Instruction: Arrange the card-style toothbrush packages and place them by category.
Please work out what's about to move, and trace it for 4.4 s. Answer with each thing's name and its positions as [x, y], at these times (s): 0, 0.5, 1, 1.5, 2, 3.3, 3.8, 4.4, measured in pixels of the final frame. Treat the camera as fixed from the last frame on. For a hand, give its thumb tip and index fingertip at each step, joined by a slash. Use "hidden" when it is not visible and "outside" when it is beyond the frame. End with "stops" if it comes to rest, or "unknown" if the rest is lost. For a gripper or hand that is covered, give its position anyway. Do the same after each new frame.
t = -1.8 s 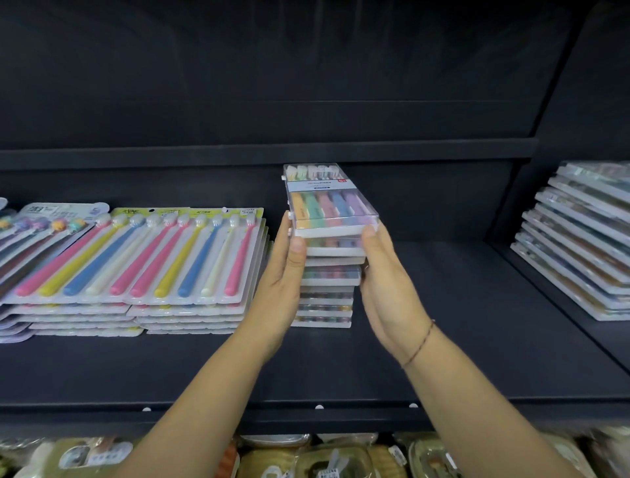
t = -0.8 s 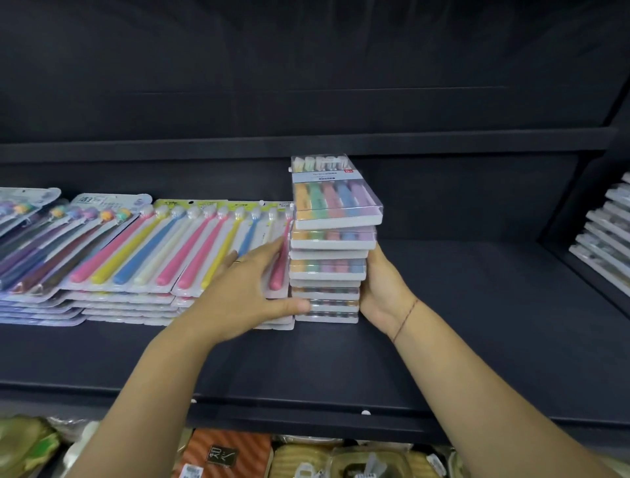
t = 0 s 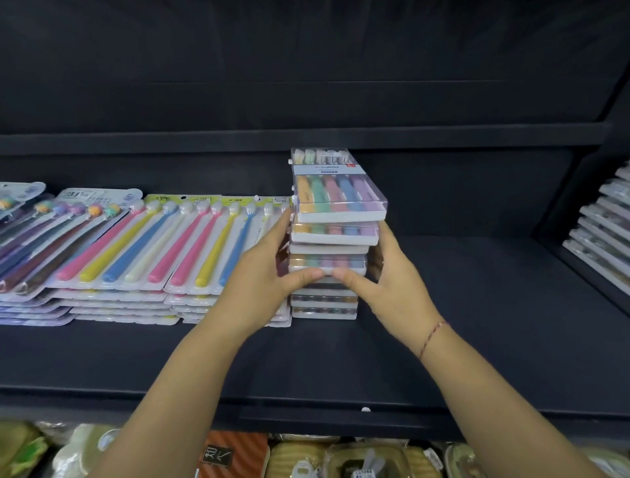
left hand: [323, 270]/[303, 210] [324, 262]/[309, 212] [316, 239]/[315, 215] [314, 248]/[307, 217] [316, 239]/[296, 205] [312, 284]/[298, 238] [309, 230]/[273, 178] [295, 212]/[286, 179]
right hand: [329, 270]/[355, 206] [327, 274]/[359, 212] [341, 252]/[366, 200] [343, 252]/[362, 210] [353, 235]/[360, 203] [342, 314]/[347, 283] [347, 235]/[381, 177] [352, 222]/[362, 180]

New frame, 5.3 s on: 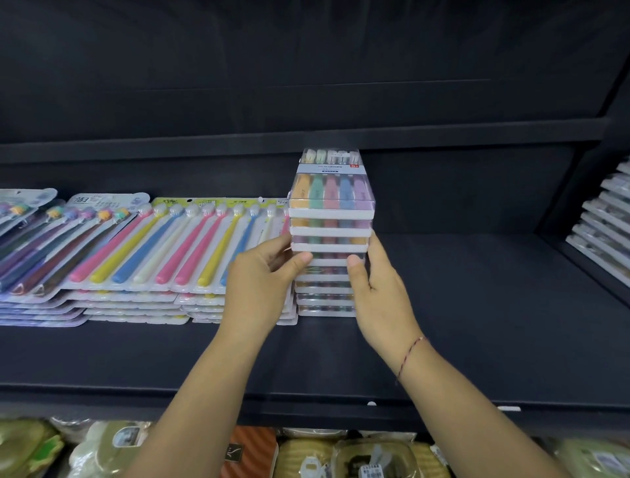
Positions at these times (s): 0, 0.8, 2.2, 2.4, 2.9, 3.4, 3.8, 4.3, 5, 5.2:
stack of pastel toothbrush boxes: [606, 222] [606, 222] outside outside outside outside [599, 246] [454, 242] [406, 237] [406, 238]
left hand: [307, 255]/[311, 232] [261, 283]/[250, 244] outside outside/[624, 243] outside outside [578, 175]/[619, 235] [435, 183]/[474, 221] [354, 241]/[302, 194] [355, 240]/[303, 195]
right hand: [351, 252]/[358, 218] [340, 270]/[357, 231] outside outside outside outside outside/[571, 230] [504, 198]/[439, 229] [432, 206]/[398, 215] [446, 204]/[402, 212]

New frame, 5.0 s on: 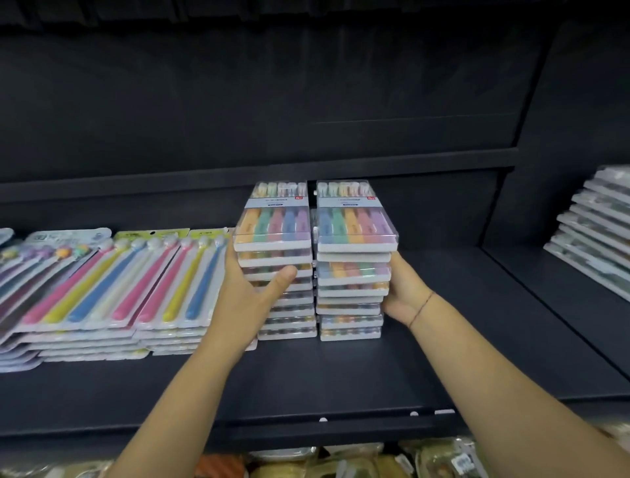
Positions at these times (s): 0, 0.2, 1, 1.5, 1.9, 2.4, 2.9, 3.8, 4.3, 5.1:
left hand: [296, 270]/[253, 227] [296, 269]/[254, 228] [303, 286]/[256, 239] [301, 283]/[258, 241] [302, 281]/[256, 242] [300, 282]/[256, 240] [313, 284]/[263, 240] [290, 296]/[259, 251] [279, 306]/[250, 269] [269, 308]/[258, 287]
right hand: [373, 231]/[342, 241] [383, 229]/[348, 237] [345, 338]/[364, 270] [346, 329]/[357, 283] [355, 314]/[359, 286] [356, 306]/[365, 269] [343, 297]/[353, 260] [344, 307]/[354, 277] [350, 291]/[361, 260] [354, 294]/[360, 266]

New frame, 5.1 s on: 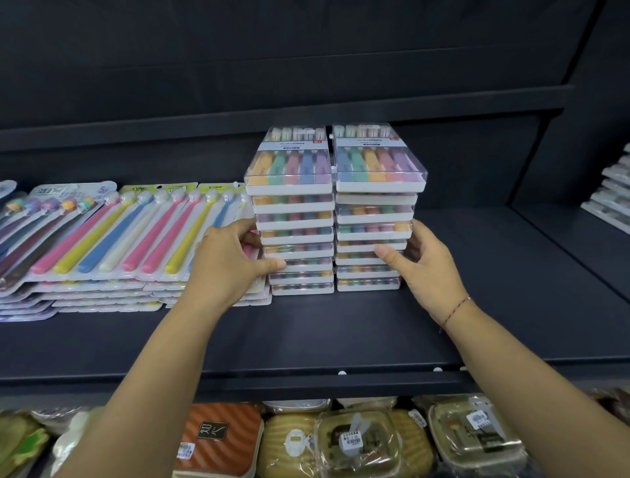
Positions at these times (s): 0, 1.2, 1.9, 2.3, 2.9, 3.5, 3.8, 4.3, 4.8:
stack of pastel toothbrush boxes: [375, 208] [371, 211] [374, 211] [372, 211] [372, 211] [359, 221] stops
stack of pastel toothbrush boxes: [612, 192] [612, 192] [612, 192] [612, 192] [612, 192] [612, 192] [612, 192] [612, 192] outside
left hand: [284, 262]/[272, 240] [272, 188]/[255, 163] [273, 185]/[254, 155] [273, 185]/[254, 157] [278, 182]/[266, 168] [274, 178]/[213, 148] [595, 227]/[551, 176] outside outside
right hand: [376, 249]/[383, 220] [397, 180]/[410, 142] [371, 201]/[398, 137] [380, 177]/[399, 131] [386, 173]/[408, 133] [405, 171]/[426, 130] outside/[628, 163] outside outside

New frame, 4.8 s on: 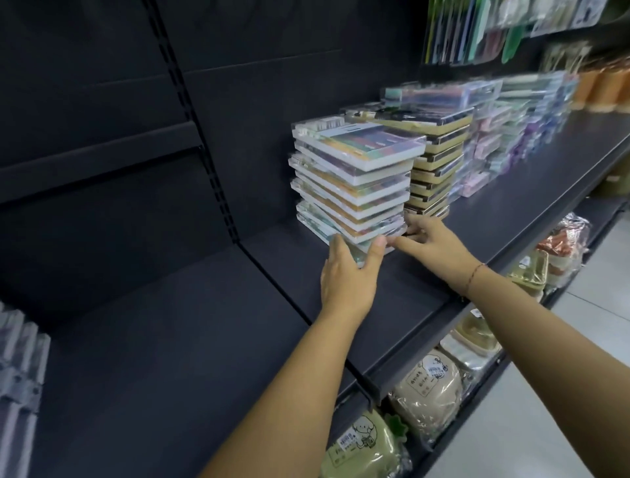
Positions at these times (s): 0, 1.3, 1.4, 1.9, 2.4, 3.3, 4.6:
stack of pastel toothbrush boxes: [354, 189] [230, 246] [184, 270] outside outside outside outside
left hand: [382, 232]/[350, 230] [192, 264]/[245, 255] [145, 289]/[206, 278] unknown
right hand: [384, 238]/[379, 226] [275, 227]/[236, 243] [240, 242]/[201, 262] [82, 309]/[25, 348] [39, 411]/[61, 359] outside/[46, 270] [82, 425]/[97, 338]

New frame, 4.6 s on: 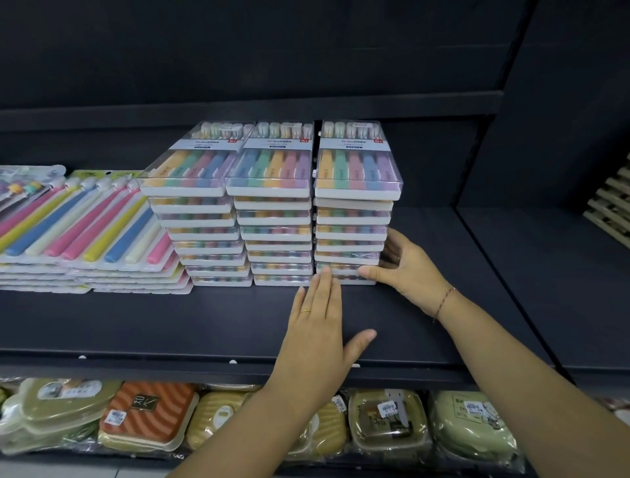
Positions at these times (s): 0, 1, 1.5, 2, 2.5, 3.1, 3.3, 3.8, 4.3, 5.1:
stack of pastel toothbrush boxes: [353, 203] [351, 202] [353, 204] [348, 207] [346, 207] [345, 208] [344, 208] [337, 220] stops
stack of black and gold toothbrush boxes: [612, 205] [612, 205] [612, 205] [612, 205] [612, 205] [612, 205] [612, 205] [612, 205] [612, 205] [573, 218]
left hand: [377, 324]/[337, 275] [377, 329]/[335, 264] [340, 265]/[316, 225] [322, 192]/[283, 148] [320, 182]/[308, 161] [321, 183]/[311, 162] [320, 182]/[310, 163] [330, 176]/[306, 155] outside outside
right hand: [358, 271]/[366, 228] [366, 267]/[368, 232] [366, 230]/[380, 196] [376, 195]/[395, 150] [365, 207]/[380, 158] [364, 203]/[372, 165] [377, 187]/[392, 149] [385, 185]/[406, 149] outside outside

